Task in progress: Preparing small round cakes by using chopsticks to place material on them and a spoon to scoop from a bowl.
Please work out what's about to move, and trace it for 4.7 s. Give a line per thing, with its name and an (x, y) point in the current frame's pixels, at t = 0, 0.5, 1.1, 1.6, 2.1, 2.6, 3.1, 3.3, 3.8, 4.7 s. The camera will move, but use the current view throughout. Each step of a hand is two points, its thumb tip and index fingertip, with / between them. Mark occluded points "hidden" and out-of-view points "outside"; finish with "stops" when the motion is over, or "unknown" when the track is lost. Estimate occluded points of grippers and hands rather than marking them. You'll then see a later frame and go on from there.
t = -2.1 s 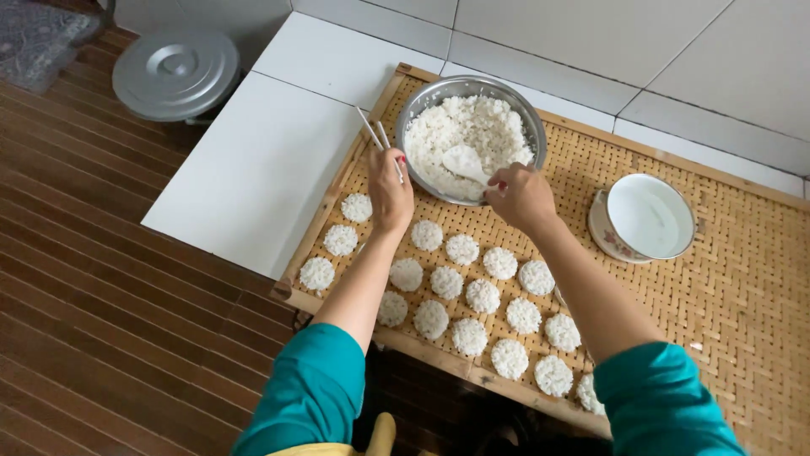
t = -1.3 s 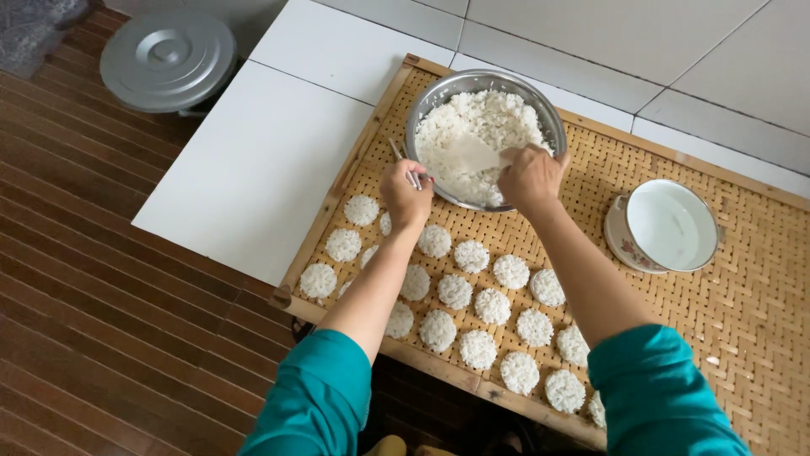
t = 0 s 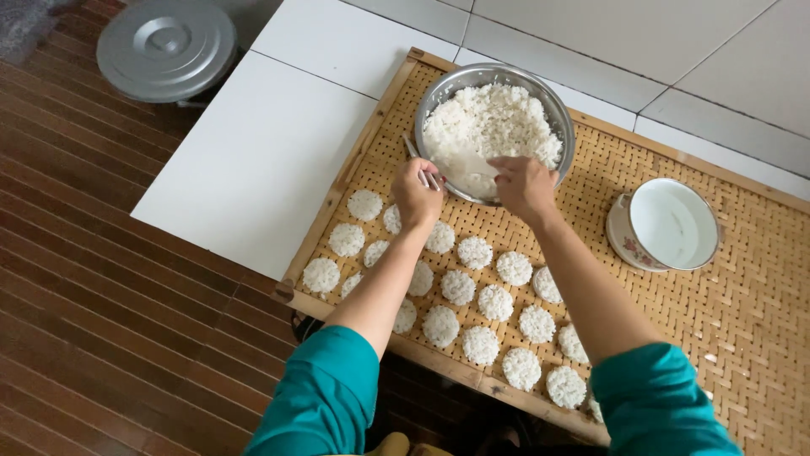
white plastic spoon: (476, 168) (495, 173) (525, 174) (626, 276) (623, 291) (618, 293) (627, 296) (631, 292) (612, 267) (502, 174)
white chopstick: (416, 162) (415, 165) (419, 162) (410, 146) (496, 192) (519, 211) (514, 219) (513, 219) (508, 215) (506, 196)
white chopstick: (428, 176) (428, 178) (429, 174) (420, 152) (509, 197) (530, 221) (525, 233) (524, 233) (518, 229) (518, 211)
clump of sticky rice: hidden hidden (505, 158) (604, 256) (595, 275) (578, 289) (554, 293) stops
left hand: (438, 182)/(435, 174) (440, 182)/(435, 175) (446, 180)/(436, 171) (437, 164)/(431, 160) (520, 219)/(520, 219) (528, 240)/(537, 237) (516, 243)/(531, 235) (515, 242)/(531, 234) (510, 239)/(527, 230) (508, 221)/(526, 209)
right hand: (502, 178)/(488, 163) (519, 190)/(510, 177) (555, 203)/(551, 186) (665, 317)/(662, 296) (657, 333)/(651, 308) (656, 338)/(645, 316) (667, 341)/(658, 316) (668, 333)/(660, 310) (654, 302)/(645, 283) (540, 219)/(532, 210)

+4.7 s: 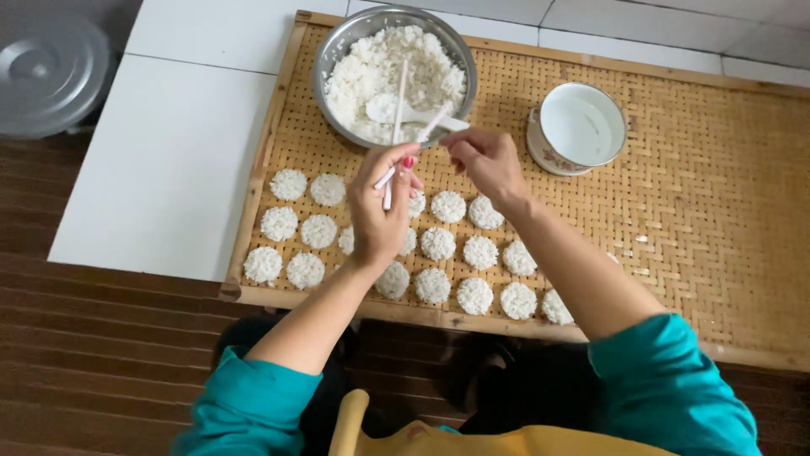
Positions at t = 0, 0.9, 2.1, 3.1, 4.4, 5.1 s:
white chopstick: (396, 134) (488, 213) (494, 217) (535, 242) (539, 246) (526, 234)
white chopstick: (413, 147) (588, 201) (578, 193) (621, 221) (620, 232) (610, 229)
left hand: (406, 160)/(419, 142) (492, 210)/(498, 215) (499, 215)/(503, 222) (537, 246)/(541, 253) (548, 247)/(549, 248) (529, 236)/(535, 239)
right hand: (452, 149)/(444, 143) (613, 192)/(600, 200) (596, 180)/(585, 187) (640, 211)/(623, 219) (640, 227)/(625, 233) (626, 220)/(608, 227)

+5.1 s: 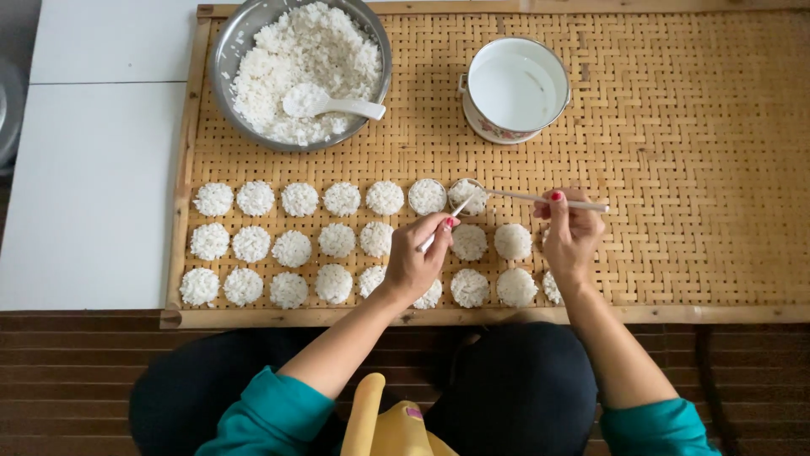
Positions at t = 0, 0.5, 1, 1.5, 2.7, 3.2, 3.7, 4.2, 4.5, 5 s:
white chopstick: (447, 222) (420, 226) (421, 235) (422, 236) (422, 236) (422, 237) (405, 241) stops
white chopstick: (544, 200) (531, 195) (542, 206) (514, 197) (531, 195) (525, 195) (526, 192) (542, 201) (555, 206) (555, 212)
left hand: (449, 224)/(459, 225) (423, 230)/(433, 227) (423, 241)/(434, 236) (424, 244)/(433, 239) (426, 244)/(435, 238) (427, 245)/(436, 239) (409, 252)/(422, 244) (407, 246)/(416, 231) stops
right hand: (560, 187)/(544, 197) (551, 184)/(537, 191) (560, 195)/(546, 202) (531, 187)/(518, 195) (542, 186)/(529, 191) (541, 188)/(528, 192) (544, 183)/(532, 187) (560, 192)/(546, 197) (576, 197)/(561, 204) (577, 199)/(560, 209)

